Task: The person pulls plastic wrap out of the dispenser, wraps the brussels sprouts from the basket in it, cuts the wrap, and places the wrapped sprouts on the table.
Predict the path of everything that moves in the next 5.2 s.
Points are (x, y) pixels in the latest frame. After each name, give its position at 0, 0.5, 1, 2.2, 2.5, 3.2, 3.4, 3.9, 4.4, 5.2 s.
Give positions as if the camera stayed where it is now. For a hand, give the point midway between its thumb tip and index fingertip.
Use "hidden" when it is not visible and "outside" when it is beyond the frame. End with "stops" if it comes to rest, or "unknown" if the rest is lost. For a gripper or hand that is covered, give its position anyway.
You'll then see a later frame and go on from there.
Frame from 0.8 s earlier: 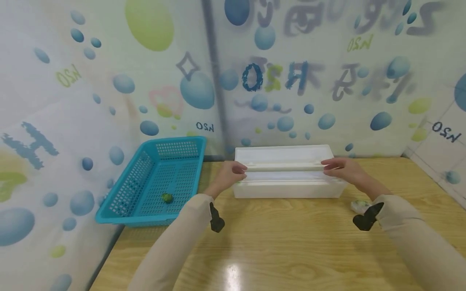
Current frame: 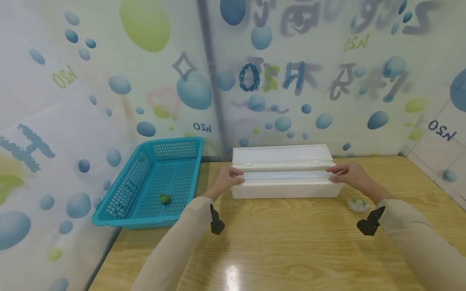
right hand: (325, 175) (323, 174) (322, 167) (320, 159) stops

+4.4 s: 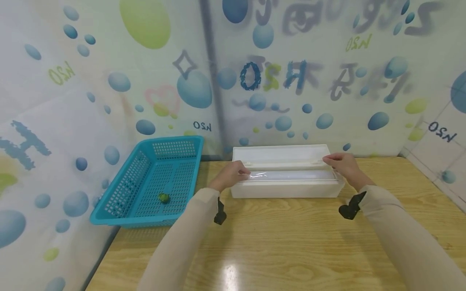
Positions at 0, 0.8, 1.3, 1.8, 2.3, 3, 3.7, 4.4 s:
clear plastic wrap sheet: (286, 171) (284, 170) (285, 170) (285, 168) (286, 165) (288, 158) (291, 148) (294, 138)
left hand: (245, 176) (241, 173) (241, 172) (241, 169) (240, 163) (237, 148) (233, 127) (230, 111)
right hand: (321, 158) (322, 159) (322, 160) (323, 161) (326, 155) (335, 139) (350, 116) (371, 97)

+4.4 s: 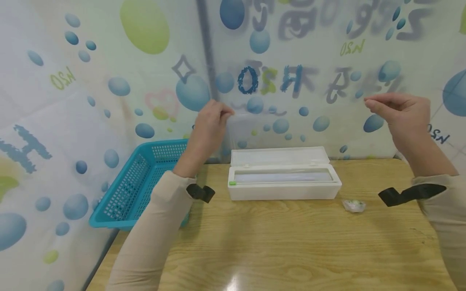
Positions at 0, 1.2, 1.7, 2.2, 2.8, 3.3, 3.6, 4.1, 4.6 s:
clear plastic wrap sheet: (290, 140) (303, 161) (303, 189) (299, 215) (294, 225) (291, 231) stops
left hand: (228, 114) (233, 158) (235, 205) (243, 251) (244, 275) (243, 282) (232, 265) (187, 206) (163, 180)
right hand: (364, 99) (395, 139) (400, 180) (382, 224) (362, 250) (355, 263) stops

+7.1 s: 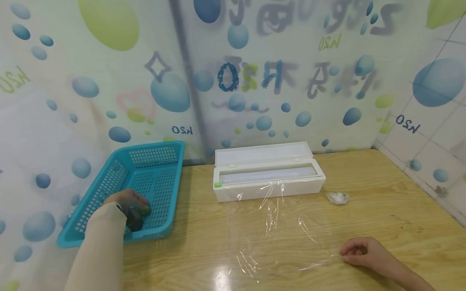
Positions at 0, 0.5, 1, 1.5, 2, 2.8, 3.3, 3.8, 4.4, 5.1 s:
green brussels sprout: (145, 210) (144, 208) (137, 192) (153, 168) (231, 191) (276, 238) (275, 240) (273, 240) (269, 240) (269, 240)
left hand: (143, 208) (142, 205) (136, 190) (153, 165) (229, 191) (274, 242) (274, 244) (272, 242) (242, 262) outside

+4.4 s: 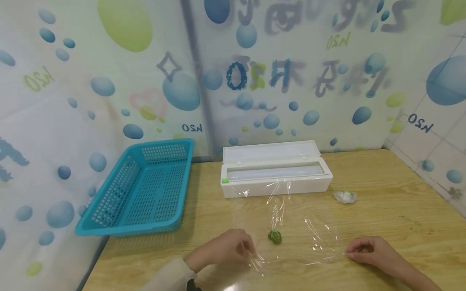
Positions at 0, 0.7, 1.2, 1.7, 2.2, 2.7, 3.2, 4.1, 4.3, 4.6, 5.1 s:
clear plastic wrap sheet: (285, 225) (286, 225) (286, 225) (285, 223) (282, 216) (283, 215) (282, 214) (281, 214) (280, 212) stops
left hand: (247, 256) (242, 287) (240, 277) (240, 263) (232, 228) (234, 227) (232, 229) (235, 229) (256, 236) (269, 236) (273, 233)
right hand: (346, 253) (346, 253) (346, 253) (344, 245) (335, 226) (328, 225) (327, 226) (318, 221) (295, 232) (275, 236) (275, 232)

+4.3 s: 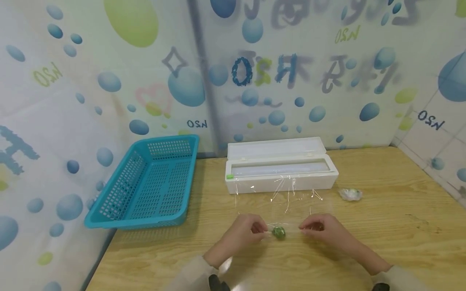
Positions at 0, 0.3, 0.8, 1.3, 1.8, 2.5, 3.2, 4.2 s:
green brussels sprout: (279, 232) (279, 232) (281, 231) (282, 227) (282, 224) (280, 218) (279, 213) (278, 209)
clear plastic wrap sheet: (285, 209) (284, 208) (283, 206) (284, 205) (283, 203) (283, 200) (281, 197) (280, 193)
left hand: (260, 233) (273, 233) (277, 229) (279, 225) (278, 226) (278, 217) (277, 217) (275, 209)
right hand: (299, 229) (279, 232) (279, 228) (278, 226) (279, 221) (277, 220) (276, 212) (274, 207)

